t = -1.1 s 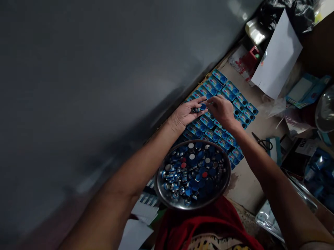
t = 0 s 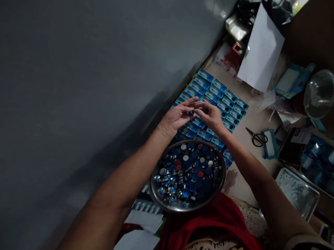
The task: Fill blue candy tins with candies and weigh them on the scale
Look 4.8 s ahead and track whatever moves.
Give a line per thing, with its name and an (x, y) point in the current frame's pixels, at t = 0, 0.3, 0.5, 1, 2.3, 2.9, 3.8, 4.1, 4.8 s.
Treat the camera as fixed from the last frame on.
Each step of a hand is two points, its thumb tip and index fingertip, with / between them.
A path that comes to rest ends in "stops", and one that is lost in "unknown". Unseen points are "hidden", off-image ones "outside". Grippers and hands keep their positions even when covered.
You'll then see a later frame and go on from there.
handful of small blue and silver caps: (190, 112) (209, 113) (217, 107) (219, 100) (221, 107) hidden hidden hidden hidden
handful of small blue and silver caps: hidden hidden hidden hidden hidden hidden hidden (189, 164) (200, 149)
left hand: (193, 111)/(198, 98) (213, 110)/(218, 98) (221, 103)/(222, 95) (219, 98)/(222, 90) (219, 96)/(223, 97) (179, 134)/(180, 132) (200, 163)/(196, 161) (201, 171)/(198, 163) (203, 147)/(203, 141)
right hand: (196, 110)/(194, 109) (215, 111)/(211, 108) (237, 100)/(233, 97) (233, 98)/(236, 94) (230, 101)/(226, 99) (229, 107)/(228, 106) (210, 156)/(209, 155) (193, 161)/(190, 157) (227, 114)/(225, 112)

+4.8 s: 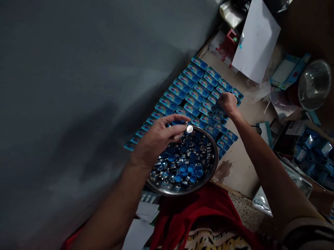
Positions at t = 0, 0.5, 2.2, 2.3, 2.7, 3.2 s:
handful of small blue and silver caps: (187, 129) (194, 101) (190, 102) (190, 102) (193, 103) (222, 110)
left hand: (189, 127)/(190, 123) (202, 99)/(203, 93) (198, 95)/(195, 98) unknown
right hand: (221, 102)/(218, 101) (213, 102)/(209, 95) (212, 112)/(209, 112) (212, 112)/(209, 111) (211, 112)/(210, 107) (226, 108)/(224, 106)

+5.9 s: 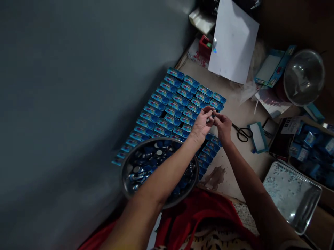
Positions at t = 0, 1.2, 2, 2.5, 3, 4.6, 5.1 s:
handful of small blue and silver caps: (209, 119) (198, 117) (192, 111) (196, 115) (189, 113) hidden hidden
left hand: (212, 110)/(209, 106) (200, 104)/(205, 105) (191, 100)/(195, 101) (199, 112)/(201, 102) (190, 106)/(191, 103) (109, 166)/(95, 156) (140, 188)/(142, 179)
right hand: (212, 115)/(211, 114) (199, 123)/(198, 118) (213, 116)/(214, 112) (197, 115)/(197, 113) (211, 120)/(207, 120) (207, 128)/(207, 122) (218, 135)/(220, 135)

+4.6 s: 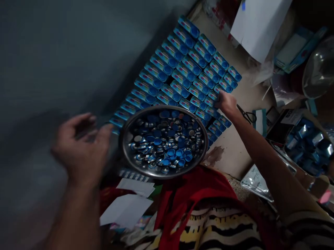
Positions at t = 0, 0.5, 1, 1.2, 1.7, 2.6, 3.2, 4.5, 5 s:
steel bowl of blue and silver caps: (164, 142) (162, 142) (153, 97) (154, 96) (154, 96) (154, 96) (154, 96) hidden hidden
black scissors: (247, 116) (247, 116) (247, 116) (247, 116) (245, 117) (246, 130) (246, 126) (253, 99) (253, 99)
left hand: (112, 127)/(91, 113) (147, 155)/(147, 148) (146, 117)/(142, 118) (140, 141)/(123, 140) (221, 116)/(218, 105) (229, 107)/(225, 97) (234, 97)/(234, 88) (252, 92)/(253, 81) (292, 137)/(289, 134)
right hand: (217, 106)/(217, 100) (229, 115)/(230, 116) (228, 123)/(229, 117) (234, 127)/(233, 122) (247, 122)/(244, 117) (246, 133)/(247, 130) (248, 129)/(249, 126) (248, 147)/(248, 144) (295, 173)/(301, 169)

